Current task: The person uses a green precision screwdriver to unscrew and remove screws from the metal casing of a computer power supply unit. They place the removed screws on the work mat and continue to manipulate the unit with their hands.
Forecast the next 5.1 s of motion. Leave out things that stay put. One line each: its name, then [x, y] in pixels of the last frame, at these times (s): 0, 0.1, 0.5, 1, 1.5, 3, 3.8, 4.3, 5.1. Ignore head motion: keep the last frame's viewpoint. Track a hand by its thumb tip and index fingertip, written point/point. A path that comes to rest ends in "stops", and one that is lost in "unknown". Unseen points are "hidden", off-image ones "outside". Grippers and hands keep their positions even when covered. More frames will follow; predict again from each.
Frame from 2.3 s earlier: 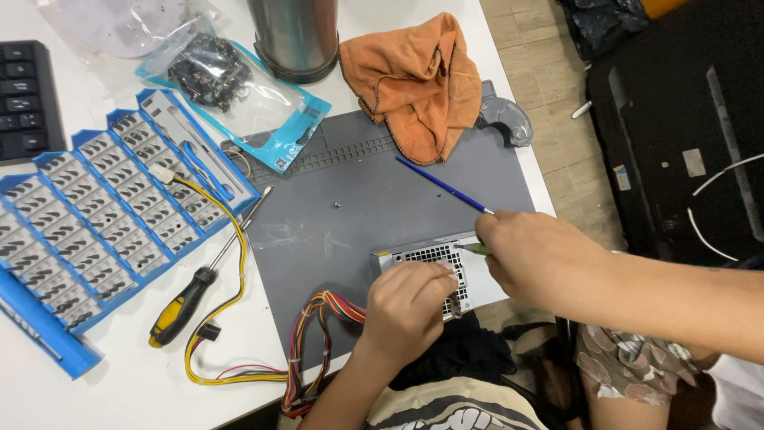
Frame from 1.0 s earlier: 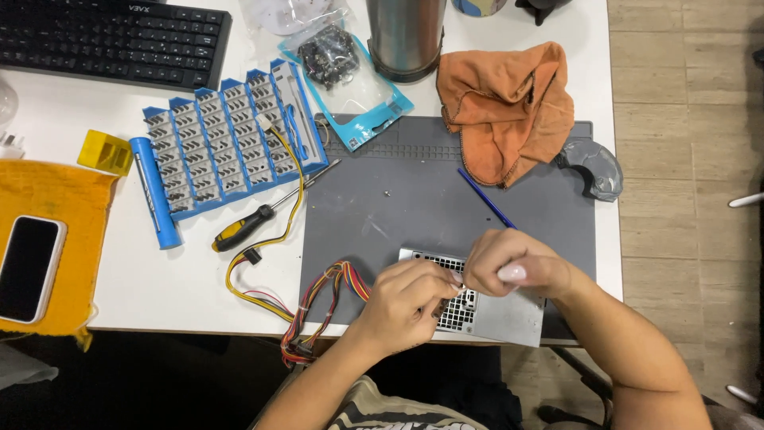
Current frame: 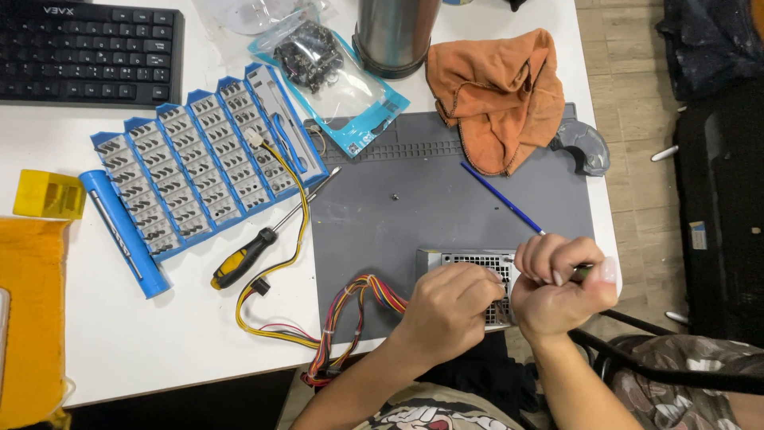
green precision screwdriver: [578, 274] [549, 277] [548, 282] [566, 268] [569, 259] [702, 382] [668, 374] [665, 383] [662, 375]
metal tweezers: [500, 306] [498, 310] [497, 312] [497, 316] [499, 317] [457, 383] [446, 371] [507, 350] [496, 387]
left hand: [469, 292]/[495, 298] [471, 290]/[494, 298] [471, 291]/[492, 302] [484, 293]/[499, 295] [501, 285]/[498, 292] [464, 357]/[465, 362] [463, 360]/[459, 349] [494, 337]/[503, 338] [484, 369]/[497, 365]
right hand: [601, 263]/[560, 282] [564, 269]/[539, 282] [553, 289]/[560, 301] [572, 259]/[571, 277] [581, 233]/[557, 275] [763, 385]/[671, 387] [702, 366]/[643, 388] [678, 378]/[641, 396] [670, 365]/[638, 390]

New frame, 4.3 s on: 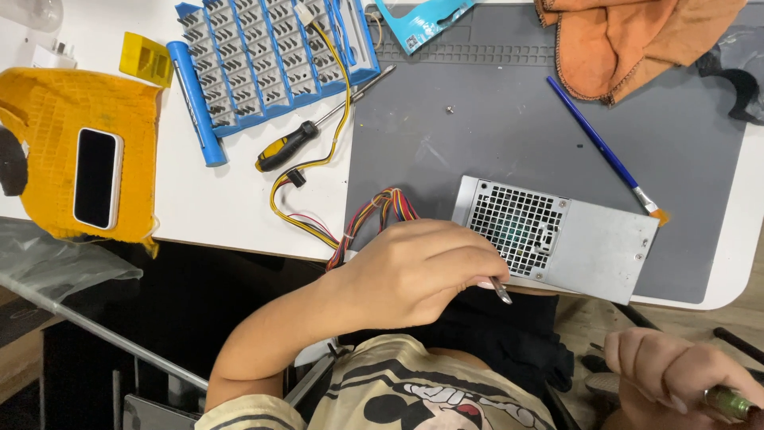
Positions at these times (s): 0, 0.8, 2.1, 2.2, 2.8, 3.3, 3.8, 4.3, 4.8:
green precision screwdriver: [723, 401] [724, 390] [710, 381] [709, 380] [700, 374] [672, 355] [632, 356] [587, 357] [488, 305]
metal tweezers: [498, 288] [467, 321] [502, 279] [506, 276] [528, 239] [537, 256] [548, 243] [552, 236] [556, 243]
left hand: [485, 269]/[498, 274] [458, 297]/[481, 301] [504, 267]/[513, 260] [505, 268]/[512, 258] [521, 242]/[514, 240] [518, 255]/[522, 246] [528, 239]/[526, 248] [531, 239]/[509, 248] [543, 247]/[507, 239]
right hand: [744, 399]/[682, 407] [741, 381]/[682, 398] [698, 373]/[673, 383] [694, 376]/[672, 382] [674, 365]/[668, 376] [651, 345]/[648, 369] [580, 359]/[612, 378] [566, 354]/[563, 359] [505, 336]/[503, 309]

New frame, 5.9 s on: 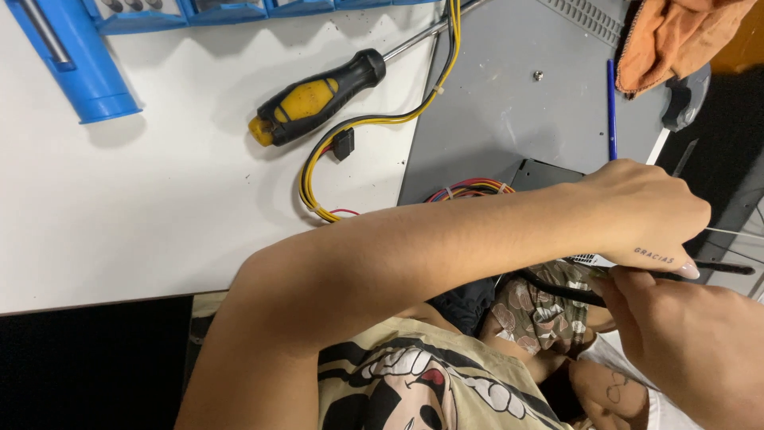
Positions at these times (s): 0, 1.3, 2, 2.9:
green precision screwdriver: [606, 275] [629, 289] [607, 266] [711, 233]
metal tweezers: [714, 266] [758, 262] [624, 324] [529, 305]
left hand: [696, 274]/[665, 234] [728, 277]/[693, 264] [632, 321]/[634, 309] [540, 307]/[546, 295]
right hand: [606, 287]/[637, 296] [636, 309]/[632, 274] [654, 287]/[646, 305] [694, 246]/[693, 229]

